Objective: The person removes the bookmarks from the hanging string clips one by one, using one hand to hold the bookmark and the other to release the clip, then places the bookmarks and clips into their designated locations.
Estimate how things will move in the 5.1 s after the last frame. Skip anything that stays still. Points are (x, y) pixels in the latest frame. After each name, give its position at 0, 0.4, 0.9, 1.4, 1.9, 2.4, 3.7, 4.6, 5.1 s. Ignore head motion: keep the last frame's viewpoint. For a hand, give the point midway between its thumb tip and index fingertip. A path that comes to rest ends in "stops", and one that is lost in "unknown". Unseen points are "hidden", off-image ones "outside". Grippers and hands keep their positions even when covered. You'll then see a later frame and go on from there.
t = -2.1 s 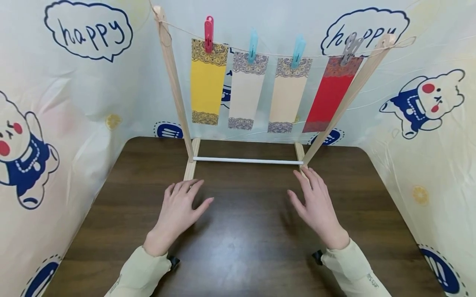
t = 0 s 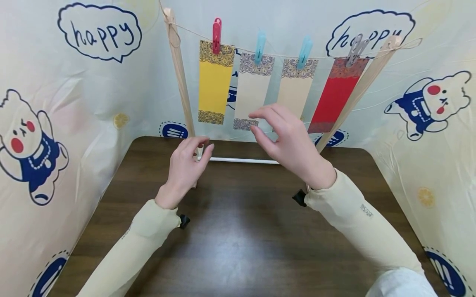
left hand: (204, 144) (199, 128) (194, 111) (190, 101) (194, 99) (197, 100) (199, 106) stops
right hand: (243, 124) (235, 110) (228, 82) (223, 48) (215, 21) (209, 20) (206, 26) (206, 28) (205, 23)

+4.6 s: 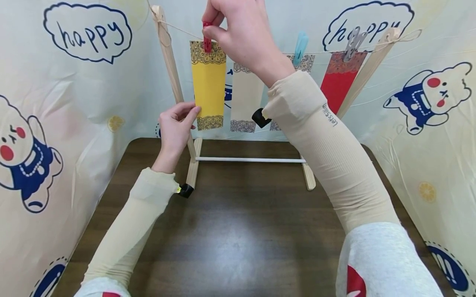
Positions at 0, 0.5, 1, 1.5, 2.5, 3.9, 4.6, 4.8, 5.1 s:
yellow bookmark: (209, 87) (207, 87) (206, 89) (205, 96) (210, 113) (217, 137) (220, 149) (220, 151) (221, 157)
red clothespin: (207, 38) (205, 33) (206, 27) (214, 31) (236, 59) (261, 105) (272, 121) (277, 125) (281, 133)
left hand: (193, 105) (191, 106) (190, 109) (189, 114) (193, 129) (198, 151) (199, 161) (200, 164) (201, 169)
right hand: (197, 25) (196, 20) (197, 12) (205, 16) (229, 52) (257, 102) (268, 120) (272, 123) (277, 132)

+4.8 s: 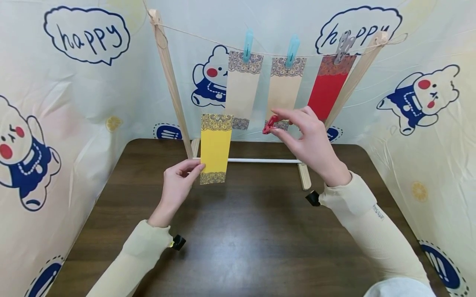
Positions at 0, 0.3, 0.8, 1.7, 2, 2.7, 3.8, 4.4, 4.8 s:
yellow bookmark: (215, 150) (216, 156) (218, 164) (215, 176) (213, 179) (208, 186) (201, 194) (201, 197) (201, 198)
red clothespin: (270, 125) (275, 132) (283, 144) (289, 163) (291, 170) (299, 181) (299, 189) (300, 192) (302, 195)
left hand: (196, 164) (197, 169) (198, 177) (196, 189) (195, 193) (191, 197) (186, 201) (183, 206) (182, 206)
right hand: (265, 122) (271, 131) (280, 145) (291, 165) (293, 172) (298, 182) (300, 192) (300, 195) (302, 198)

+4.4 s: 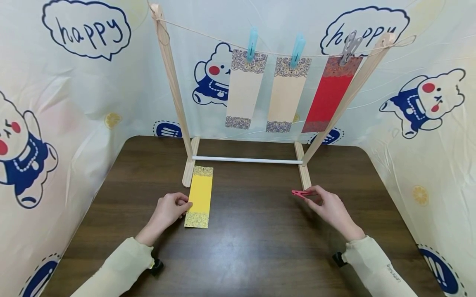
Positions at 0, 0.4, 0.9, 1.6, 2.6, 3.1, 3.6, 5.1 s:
red clothespin: (300, 194) (303, 196) (304, 200) (304, 205) stops
left hand: (182, 205) (181, 206) (182, 202) (187, 200) (189, 198) (191, 195) (195, 189) (210, 163)
right hand: (300, 197) (302, 200) (304, 204) (304, 210) (302, 204) (299, 197) (292, 189) (277, 160)

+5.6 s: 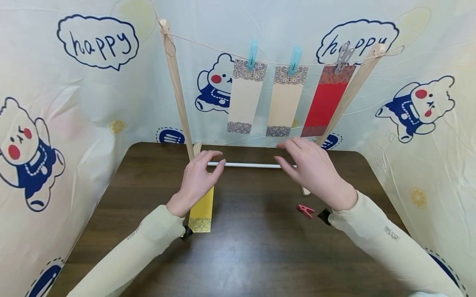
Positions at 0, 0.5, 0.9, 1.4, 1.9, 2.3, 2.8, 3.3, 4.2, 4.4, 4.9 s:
left hand: (216, 159) (219, 149) (220, 143) (221, 133) (222, 122) (224, 117) stops
right hand: (271, 154) (268, 145) (263, 136) (255, 122) (247, 99) (250, 74) (250, 47) (244, 41) (247, 48) stops

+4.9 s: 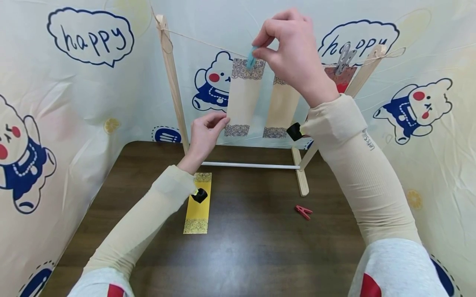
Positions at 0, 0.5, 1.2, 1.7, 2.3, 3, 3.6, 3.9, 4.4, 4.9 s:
white bookmark: (242, 99) (241, 99) (237, 108) (237, 114) (238, 122) (233, 133) (236, 142) (235, 145) (232, 154) (229, 163)
light blue clothespin: (252, 57) (252, 53) (261, 48) (271, 59) (276, 77) (280, 97) (287, 111) (291, 118) (294, 132) (299, 143)
left hand: (222, 117) (221, 117) (218, 125) (217, 131) (217, 139) (213, 149) (215, 158) (214, 161) (211, 169) (208, 177)
right hand: (247, 47) (248, 40) (260, 38) (269, 51) (274, 71) (278, 93) (289, 108) (292, 115) (294, 131) (296, 143)

